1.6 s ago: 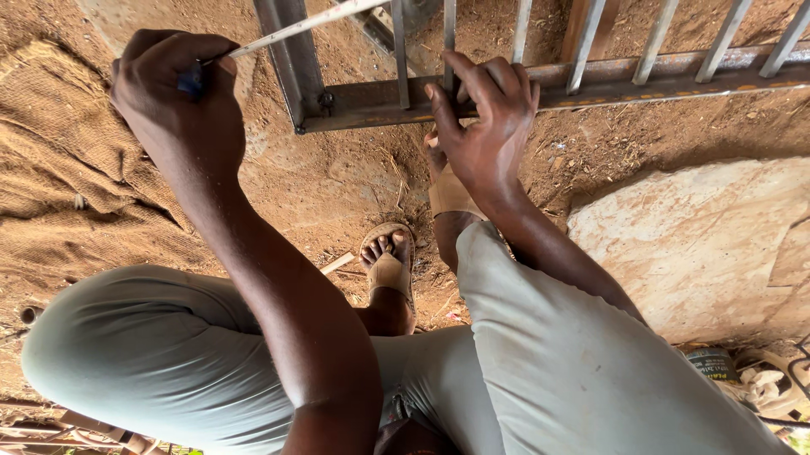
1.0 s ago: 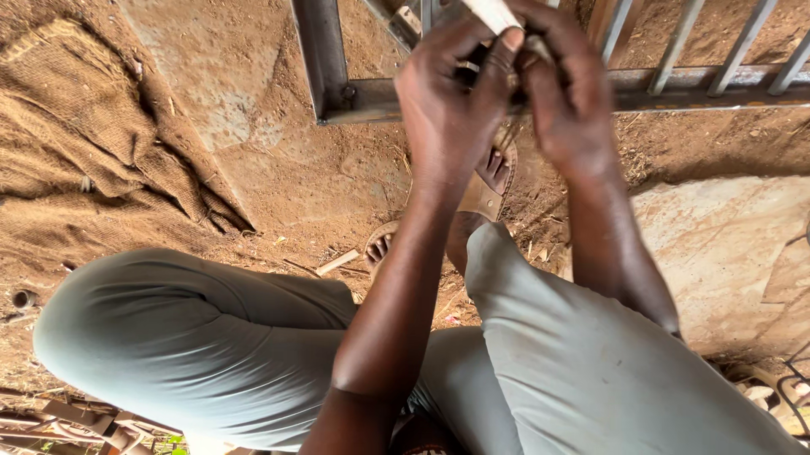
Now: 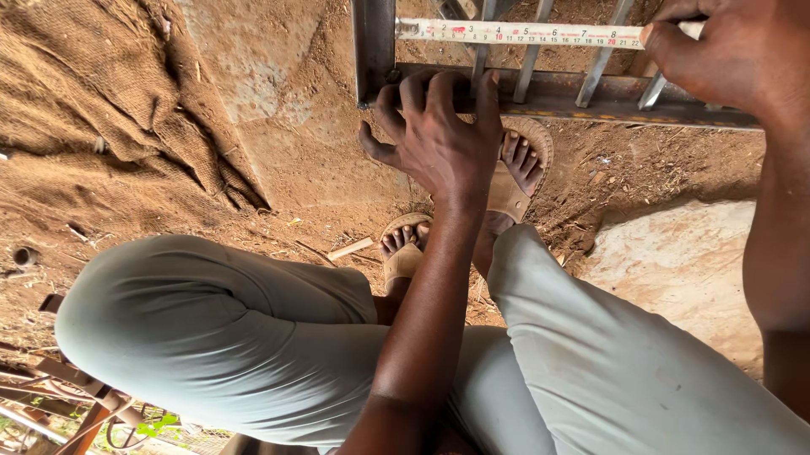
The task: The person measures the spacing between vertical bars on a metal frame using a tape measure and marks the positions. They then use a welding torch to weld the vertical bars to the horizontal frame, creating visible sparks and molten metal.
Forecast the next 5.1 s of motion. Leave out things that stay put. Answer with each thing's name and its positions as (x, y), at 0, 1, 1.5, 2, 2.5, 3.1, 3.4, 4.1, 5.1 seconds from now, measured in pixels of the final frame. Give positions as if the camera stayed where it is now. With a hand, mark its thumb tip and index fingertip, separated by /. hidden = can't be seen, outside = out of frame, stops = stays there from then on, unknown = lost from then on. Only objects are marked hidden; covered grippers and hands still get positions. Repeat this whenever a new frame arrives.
tape measure: (589, 35) (584, 48) (585, 50) (586, 48) (649, 39) (647, 65) (645, 69) (656, 78) (778, 83)
thin metal bar: (482, 53) (468, 20) (460, 22) (460, 21) (459, 47) (463, 28) (466, 20) (465, 6) (466, 6)
left hand: (486, 74)/(458, 84) (465, 79)/(449, 96) (454, 81)/(442, 92) (455, 79)/(442, 90) (457, 77)/(443, 91) (457, 73)/(442, 89) (458, 76)/(442, 90) (456, 83)/(442, 93) (455, 76)/(436, 90)
right hand: (653, 31)/(656, 25) (650, 41)/(651, 49) (653, 44)/(654, 48) (650, 46)/(654, 50) (714, 49)/(713, 50) (713, 71)/(718, 65) (711, 72)/(723, 71) (711, 81)/(723, 71) (756, 56)/(737, 64)

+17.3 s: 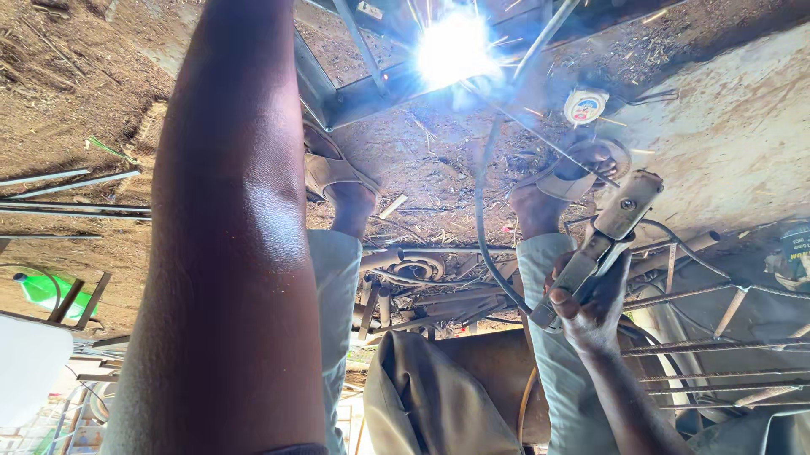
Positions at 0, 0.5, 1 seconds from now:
right hand: (553, 294)/(592, 244) (561, 291)/(595, 243) (572, 291)/(619, 238)

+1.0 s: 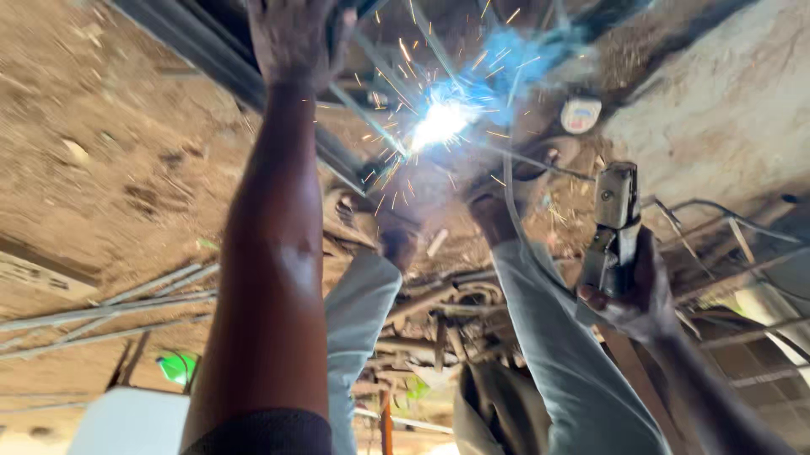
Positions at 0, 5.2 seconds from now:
welding electrode holder: (613, 234) (769, 146)
right hand: (586, 291)/(624, 235) (692, 216)/(728, 168)

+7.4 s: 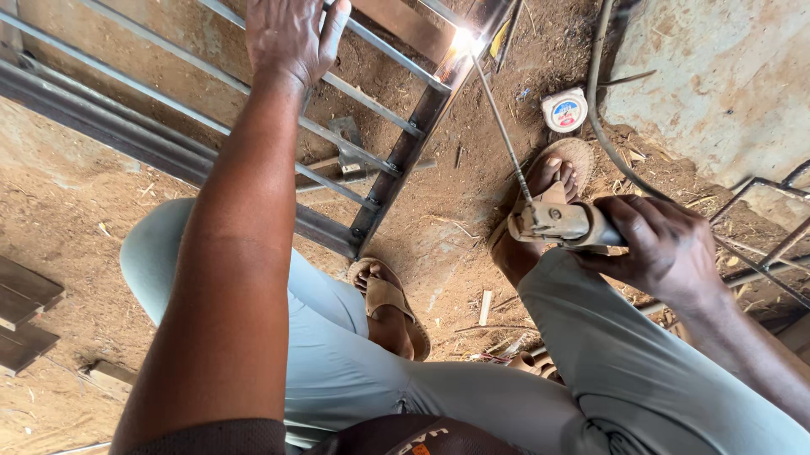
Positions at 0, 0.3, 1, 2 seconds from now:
welding electrode holder: (576, 224) (566, 232) (548, 232) (541, 231)
right hand: (581, 258)/(606, 202) (571, 262)/(588, 211) (560, 265)/(570, 210) (557, 263)/(567, 209)

